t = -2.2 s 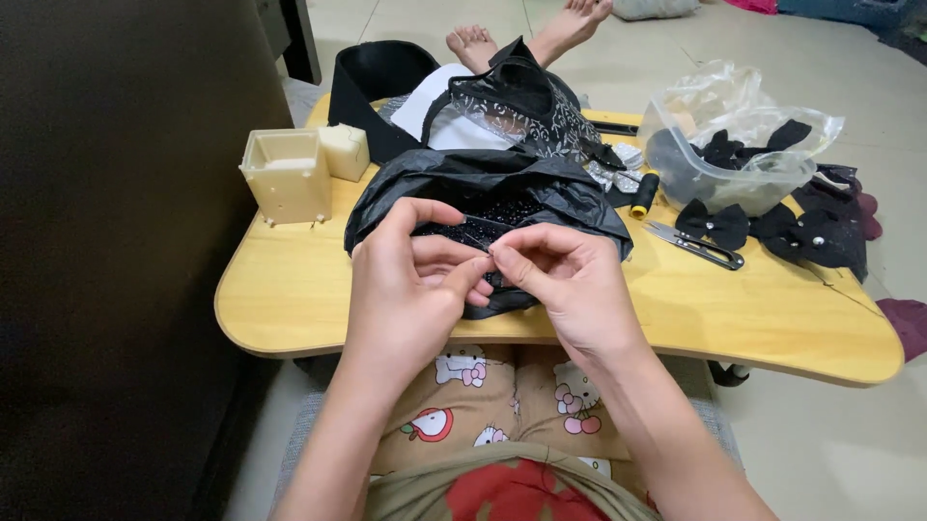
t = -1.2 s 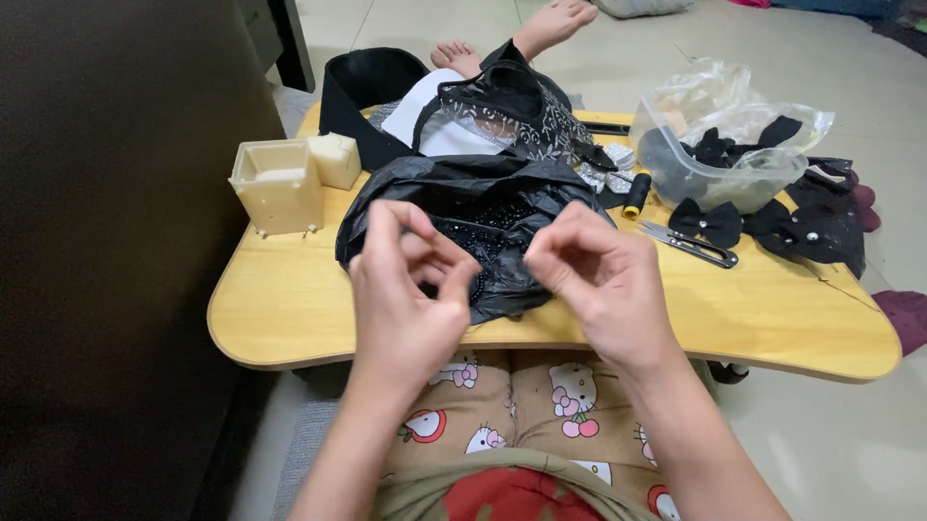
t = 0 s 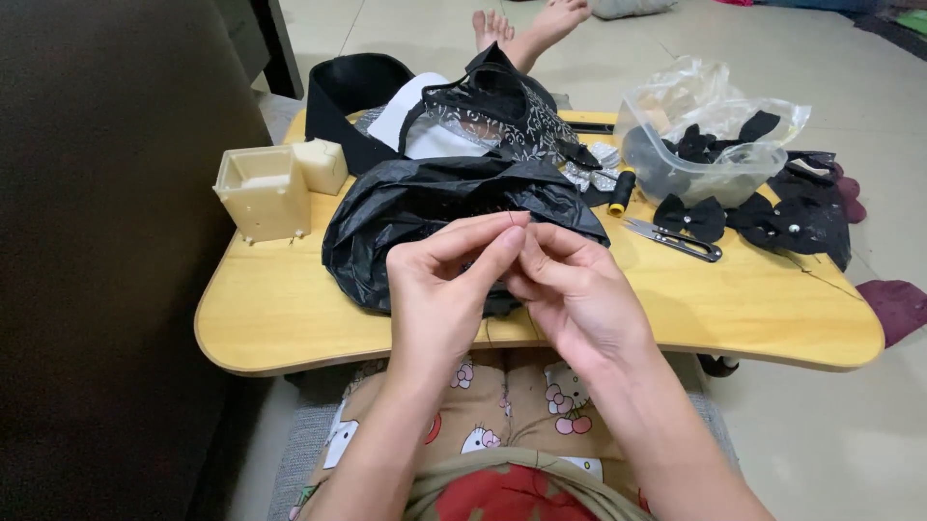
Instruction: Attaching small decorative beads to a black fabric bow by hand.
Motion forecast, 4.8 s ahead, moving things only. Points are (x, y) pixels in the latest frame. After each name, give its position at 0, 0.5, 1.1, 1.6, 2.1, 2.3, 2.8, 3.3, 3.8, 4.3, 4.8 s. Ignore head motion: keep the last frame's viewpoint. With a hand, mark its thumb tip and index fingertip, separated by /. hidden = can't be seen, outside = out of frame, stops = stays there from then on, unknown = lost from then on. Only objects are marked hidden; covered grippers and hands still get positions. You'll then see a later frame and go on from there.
needle with black thread: (519, 226) (508, 247) (482, 255) (573, 240) (683, 239) (686, 240) (493, 266) (509, 249) (532, 251) (639, 240) (632, 255)
left hand: (517, 236)/(517, 216) (501, 248)/(500, 236) (476, 257)/(475, 260) (452, 260)/(444, 270) (367, 255)/(365, 263) (381, 255)/(384, 259) (489, 264)/(495, 258) (497, 269)/(494, 267) (460, 249)/(458, 264) (330, 221)/(337, 233) (327, 239)/(331, 244)
right hand: (523, 236)/(513, 236) (501, 252)/(495, 252) (484, 254)/(488, 242) (658, 183)/(655, 196) (768, 183)/(759, 196) (762, 181)/(744, 193) (502, 278)/(494, 286) (532, 245)/(513, 245) (542, 235)/(523, 242) (679, 195)/(657, 203) (670, 211)/(657, 215)

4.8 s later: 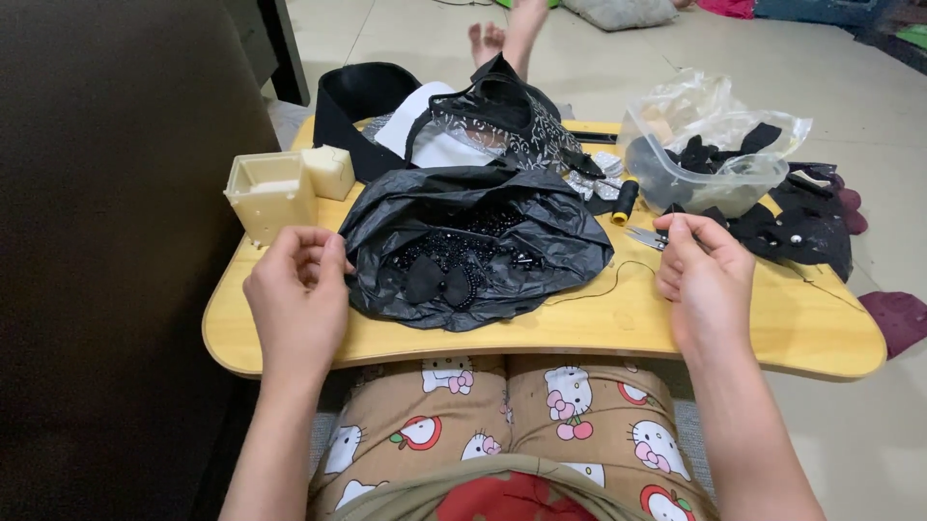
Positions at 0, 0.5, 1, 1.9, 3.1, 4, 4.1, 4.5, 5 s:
black fabric bow with beaded edge: (440, 282) (440, 282) (440, 282) (439, 282) (489, 261) (510, 277) stops
left hand: (336, 245)/(340, 249) (327, 244)/(332, 246) (315, 244)/(321, 243) (431, 285)/(412, 271) (481, 241)/(479, 238) (502, 256)/(496, 254) (502, 257)/(500, 257) (500, 261)/(495, 257) (499, 260)/(495, 266)
right hand: (676, 221)/(663, 224) (670, 220)/(652, 225) (666, 221)/(648, 230) (660, 225)/(644, 233) (505, 258)/(511, 244) (507, 275)/(511, 267) stops

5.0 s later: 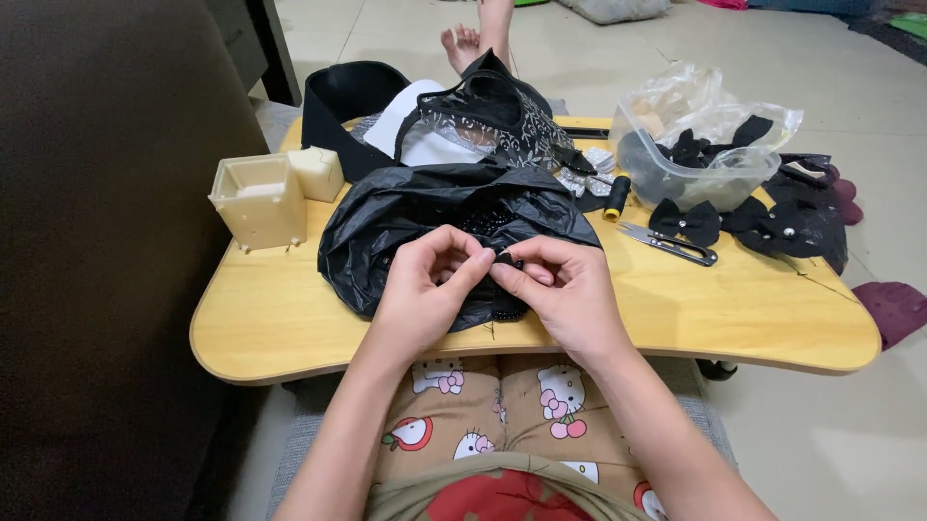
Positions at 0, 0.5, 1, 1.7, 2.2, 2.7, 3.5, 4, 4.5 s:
left hand: (490, 259)/(486, 265) (491, 255)/(486, 268) (489, 257)/(485, 278) (460, 238)/(457, 242) (485, 261)/(466, 240) (485, 262)/(479, 237) (481, 263)/(489, 240) (482, 264)/(489, 243) (488, 261)/(489, 250)

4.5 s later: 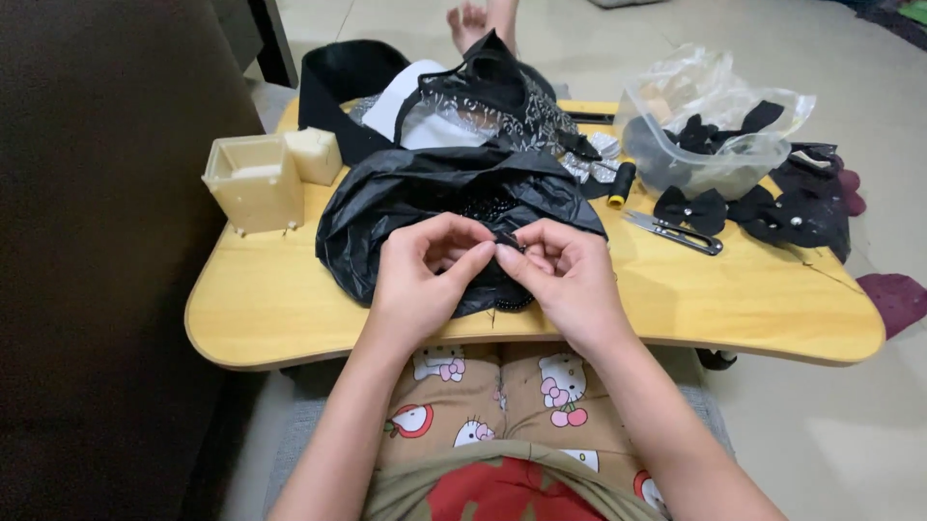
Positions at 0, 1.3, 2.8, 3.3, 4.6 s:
left hand: (490, 249)/(491, 239) (485, 241)/(485, 246) (490, 248)/(487, 253) (474, 232)/(476, 246) (482, 248)/(482, 251)
right hand: (502, 253)/(503, 249) (503, 262)/(505, 266) (509, 248)/(500, 255) (509, 242)/(497, 249) (500, 241)/(493, 267)

